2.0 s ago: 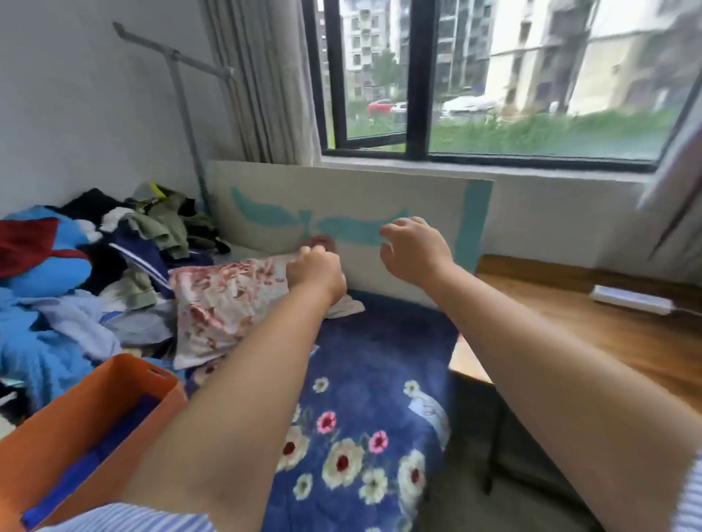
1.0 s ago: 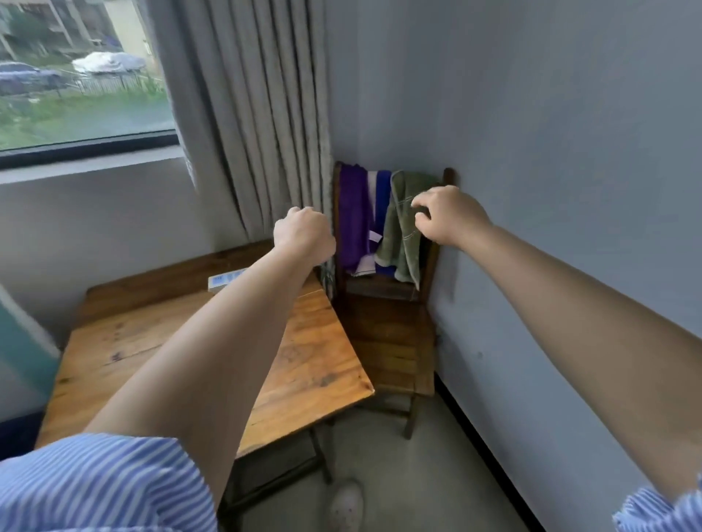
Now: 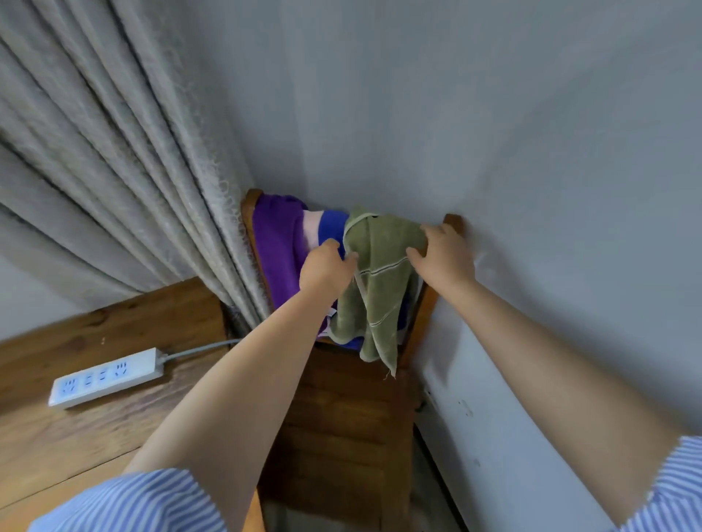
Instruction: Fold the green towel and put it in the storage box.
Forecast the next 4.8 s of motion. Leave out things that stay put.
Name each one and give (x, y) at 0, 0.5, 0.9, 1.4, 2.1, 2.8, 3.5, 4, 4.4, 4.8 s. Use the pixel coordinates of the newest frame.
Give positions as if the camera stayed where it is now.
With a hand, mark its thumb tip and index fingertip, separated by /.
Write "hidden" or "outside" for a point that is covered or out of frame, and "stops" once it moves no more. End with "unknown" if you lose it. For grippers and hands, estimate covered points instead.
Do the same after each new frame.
green towel: (380, 280) (379, 278) (363, 246) (111, 391) outside outside outside outside outside outside
left hand: (351, 249)/(336, 249) (349, 236)/(355, 249) (307, 189)/(315, 199) outside unknown
right hand: (408, 246)/(423, 227) (418, 230)/(416, 240) (393, 172)/(393, 170) (68, 316)/(91, 294) outside outside outside outside outside outside

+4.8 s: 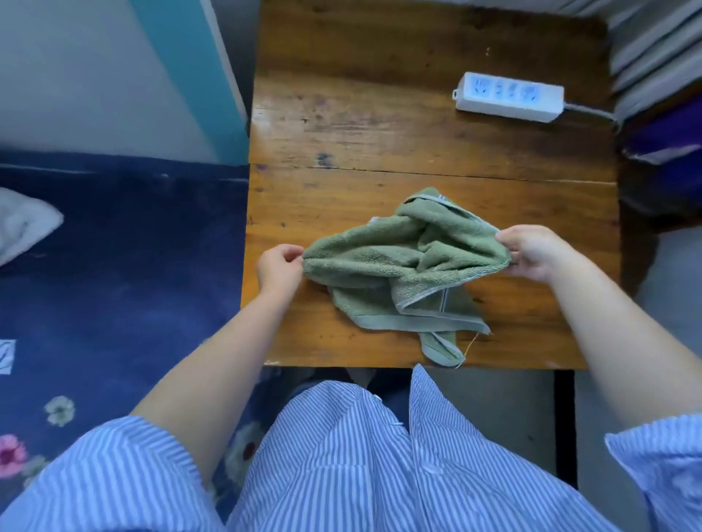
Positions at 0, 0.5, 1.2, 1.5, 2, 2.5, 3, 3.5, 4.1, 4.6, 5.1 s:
green towel: (408, 267) (418, 271) (411, 220) outside (383, 135) (383, 157) (382, 137) (371, 214) (367, 263) stops
left hand: (295, 256)/(301, 249) (352, 264)/(361, 264) (326, 127)/(339, 127) outside (265, 150)/(254, 156) (279, 57)/(295, 64) (251, 150)/(269, 164) (297, 283)/(277, 278) (258, 302)/(257, 303) (301, 184)/(294, 185) (309, 136)/(285, 122)
right hand: (494, 241)/(497, 238) (481, 284)/(487, 284) (571, 157)/(578, 151) outside (519, 146)/(515, 148) (518, 69)/(506, 65) (514, 150)/(511, 150) (459, 280)/(461, 290) (464, 309)/(457, 311) (451, 169)/(454, 163) (449, 161)/(448, 156)

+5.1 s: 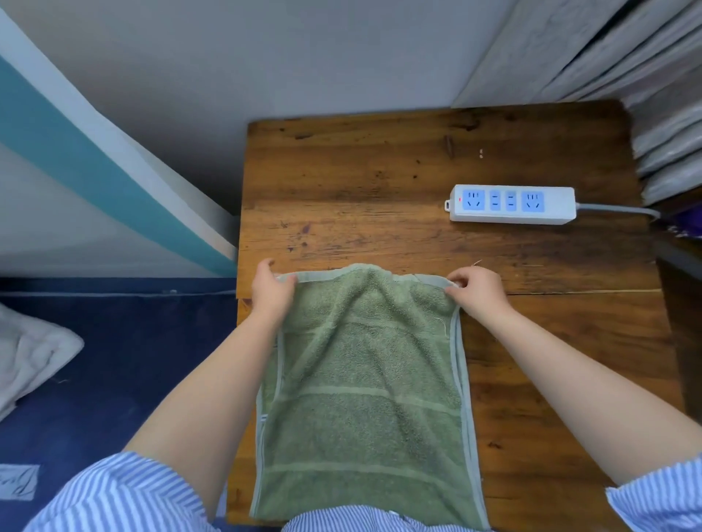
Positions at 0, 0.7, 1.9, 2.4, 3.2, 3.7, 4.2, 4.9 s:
green towel: (367, 395) (366, 402) (360, 386) (361, 387) (367, 417) (430, 321) (376, 372) (422, 240)
left hand: (291, 272)/(270, 255) (261, 307)/(256, 316) (286, 308)/(290, 289) (280, 308)/(262, 316) (251, 337)/(233, 297) outside unknown
right hand: (446, 285)/(446, 275) (436, 284)/(433, 288) (457, 300)/(456, 298) (469, 298)/(470, 298) (552, 316)/(535, 291) unknown

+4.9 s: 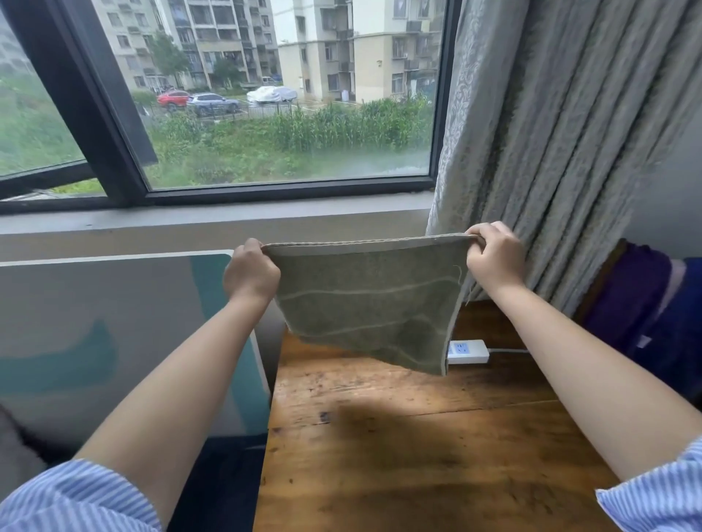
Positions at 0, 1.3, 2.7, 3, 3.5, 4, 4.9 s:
green towel: (373, 299) (354, 417) (371, 487) (371, 487) (372, 482) (373, 492) outside
left hand: (256, 256)/(255, 249) (274, 483)/(274, 477) (335, 425)/(332, 409) (337, 417)/(333, 396) (306, 404)/(301, 390) (287, 422)/(291, 417) outside
right hand: (481, 243)/(469, 235) (458, 461)/(448, 459) (366, 439)/(361, 417) (357, 417)/(358, 396) (418, 395)/(416, 376) (439, 400)/(432, 398) outside

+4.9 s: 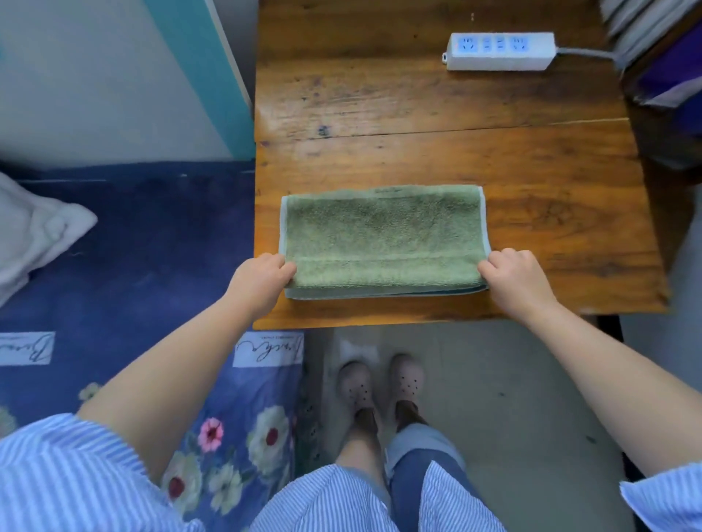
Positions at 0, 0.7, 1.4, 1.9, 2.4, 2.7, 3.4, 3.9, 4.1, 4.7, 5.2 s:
green towel: (385, 241) (385, 241) (385, 241) (385, 241) (384, 241) (360, 239) (325, 236) (329, 241) (329, 245) (331, 238) (332, 238)
left hand: (269, 275)/(282, 270) (324, 256)/(329, 241) (303, 212)/(281, 190) (394, 259)/(376, 223) (392, 257)/(374, 223) (324, 265)/(313, 237) (263, 261)/(260, 259) (279, 276)/(274, 269) (279, 278)/(271, 273) (321, 298)/(306, 280) (314, 312)/(304, 278)
right hand: (521, 304)/(499, 288) (435, 246)/(430, 241) (469, 210)/(481, 187) (458, 265)/(497, 243) (459, 251)/(468, 249) (394, 234)/(401, 225) (334, 282)/(324, 271) (342, 235)/(336, 207) (328, 226)/(320, 198) (384, 308)/(370, 287) (387, 269)/(362, 264)

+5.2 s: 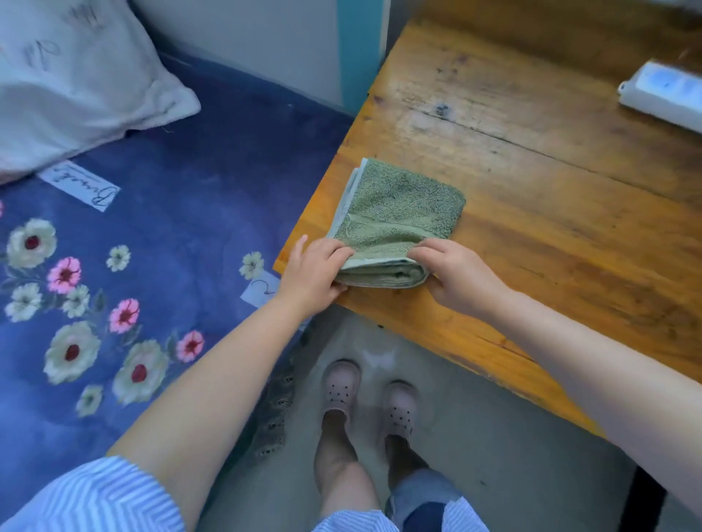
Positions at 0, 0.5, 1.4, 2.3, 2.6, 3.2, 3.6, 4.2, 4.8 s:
green towel: (395, 222) (316, 287) outside outside outside outside outside stops
left hand: (338, 284)/(347, 247) (256, 332)/(248, 296) outside outside outside outside outside outside outside
right hand: (435, 279)/(412, 261) (371, 306)/(344, 239) outside outside outside outside outside outside outside

